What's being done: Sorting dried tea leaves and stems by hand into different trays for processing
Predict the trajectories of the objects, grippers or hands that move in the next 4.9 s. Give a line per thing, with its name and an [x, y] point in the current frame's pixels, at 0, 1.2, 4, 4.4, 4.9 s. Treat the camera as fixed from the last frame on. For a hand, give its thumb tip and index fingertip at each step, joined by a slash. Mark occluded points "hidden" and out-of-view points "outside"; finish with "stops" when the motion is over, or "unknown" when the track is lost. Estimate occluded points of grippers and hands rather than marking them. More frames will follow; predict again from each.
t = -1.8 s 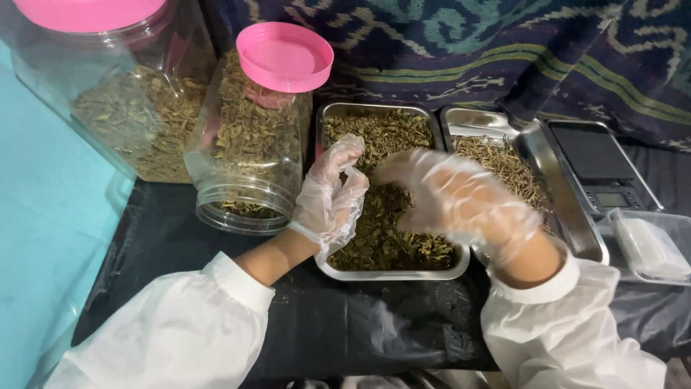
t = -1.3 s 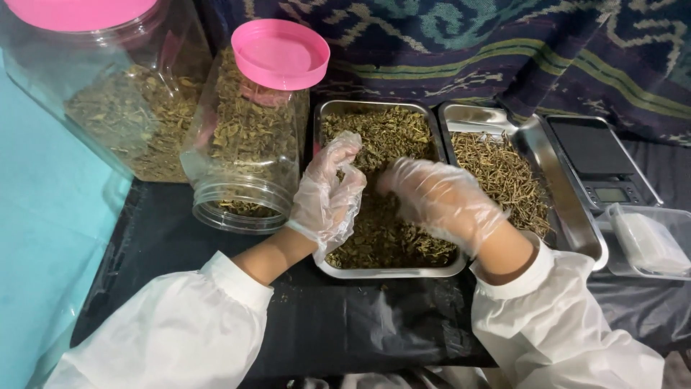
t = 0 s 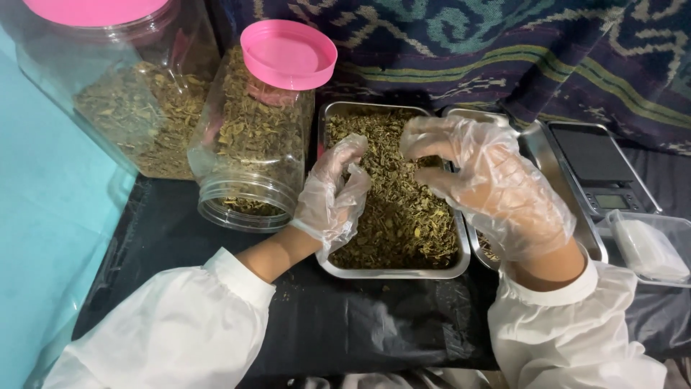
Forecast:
pinch of dried tea leaves and stems: hidden [422, 176] [419, 196] [408, 203] [423, 199]
left hand: [353, 160]/[363, 147] [364, 176]/[365, 152] [368, 184]/[370, 161] stops
right hand: [414, 176]/[410, 165] [435, 181]/[426, 177] [427, 191]/[432, 206] [425, 207]/[413, 201] [427, 196]/[420, 189]

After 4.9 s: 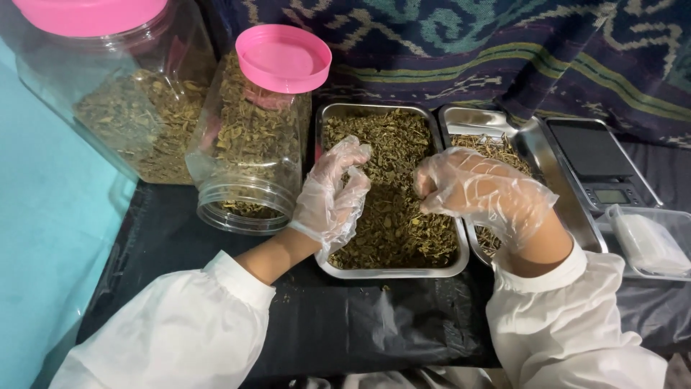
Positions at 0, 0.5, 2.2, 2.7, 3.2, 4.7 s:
pinch of dried tea leaves and stems: [419, 198] [419, 197] [432, 186] [424, 189] [405, 209] hidden
left hand: [363, 183]/[364, 161] [365, 182]/[363, 160] [364, 191]/[367, 165] [363, 190]/[367, 167] [364, 185]/[365, 166] [353, 182]/[348, 140]
right hand: [423, 194]/[416, 188] [427, 192]/[419, 197] [446, 178]/[461, 183] [452, 167]/[443, 162] [467, 216]/[440, 204] [384, 188]/[353, 181]

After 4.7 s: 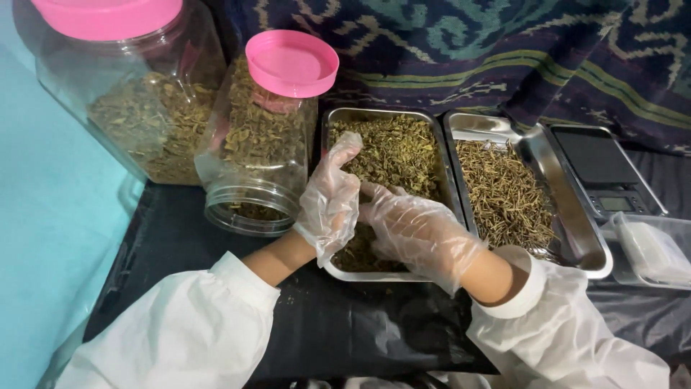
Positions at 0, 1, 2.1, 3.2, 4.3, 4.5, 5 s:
left hand: [359, 185]/[355, 143] [347, 158]/[364, 153] [345, 163]/[356, 143] [353, 172]/[367, 150] [374, 214]/[379, 201] [363, 210]/[362, 202] [346, 215]/[334, 220]
right hand: [390, 191]/[359, 183] [429, 225]/[407, 176] [372, 185]/[367, 176] [425, 190]/[403, 160] [494, 178]/[508, 169] [479, 163]/[478, 147] [377, 236]/[379, 219]

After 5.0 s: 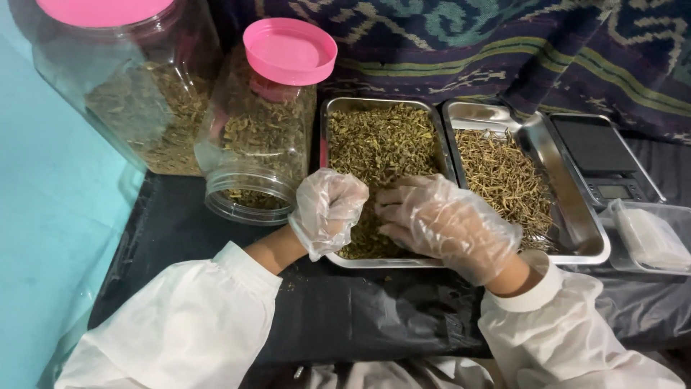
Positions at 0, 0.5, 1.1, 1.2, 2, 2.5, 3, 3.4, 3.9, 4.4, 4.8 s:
left hand: [345, 203]/[334, 209] [354, 191]/[330, 201] [372, 176]/[355, 196] [374, 183]/[370, 192] [369, 175]/[370, 150] [368, 175]/[367, 140] stops
right hand: [376, 224]/[378, 207] [404, 237]/[382, 173] [424, 174]/[410, 173] [433, 172]/[416, 169] [420, 178]/[414, 165] [473, 143]/[466, 139] [454, 156]/[455, 153] [433, 184]/[432, 173] [456, 158]/[451, 157] [439, 180]/[439, 177] [431, 191]/[429, 187]

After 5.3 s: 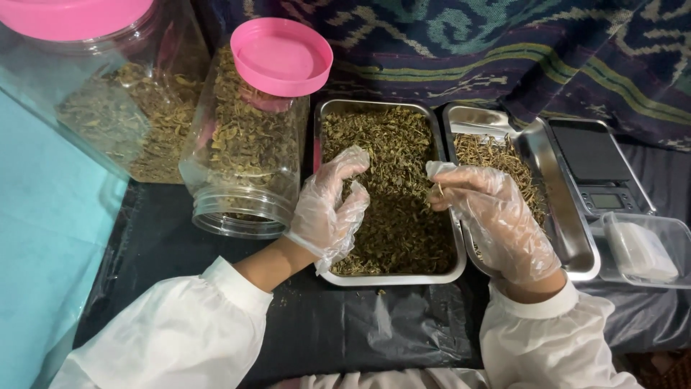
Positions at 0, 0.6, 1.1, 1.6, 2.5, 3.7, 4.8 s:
pale dried tea stem: [439, 191] [424, 197] [433, 187] hidden hidden hidden hidden
right hand: [448, 197]/[433, 177] [435, 202]/[425, 189] [442, 191]/[431, 186] [425, 195]/[420, 195] [444, 189]/[437, 184] [444, 196]/[430, 189] [407, 222]/[412, 186]

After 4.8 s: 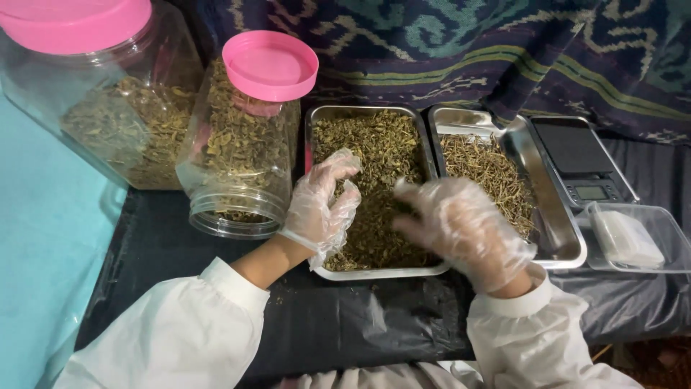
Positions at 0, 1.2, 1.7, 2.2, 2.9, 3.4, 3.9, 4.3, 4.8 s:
left hand: [353, 191]/[357, 172] [352, 184]/[343, 154] [347, 189]/[344, 159] [352, 185]/[348, 154] [348, 190]/[349, 161] stops
right hand: [395, 214]/[398, 180] [389, 177]/[389, 167] [396, 184]/[390, 179] [409, 175]/[404, 173] [448, 158]/[464, 170] [404, 181]/[395, 180] [404, 183]/[402, 175] [405, 196]/[386, 195] [389, 196]/[386, 192]

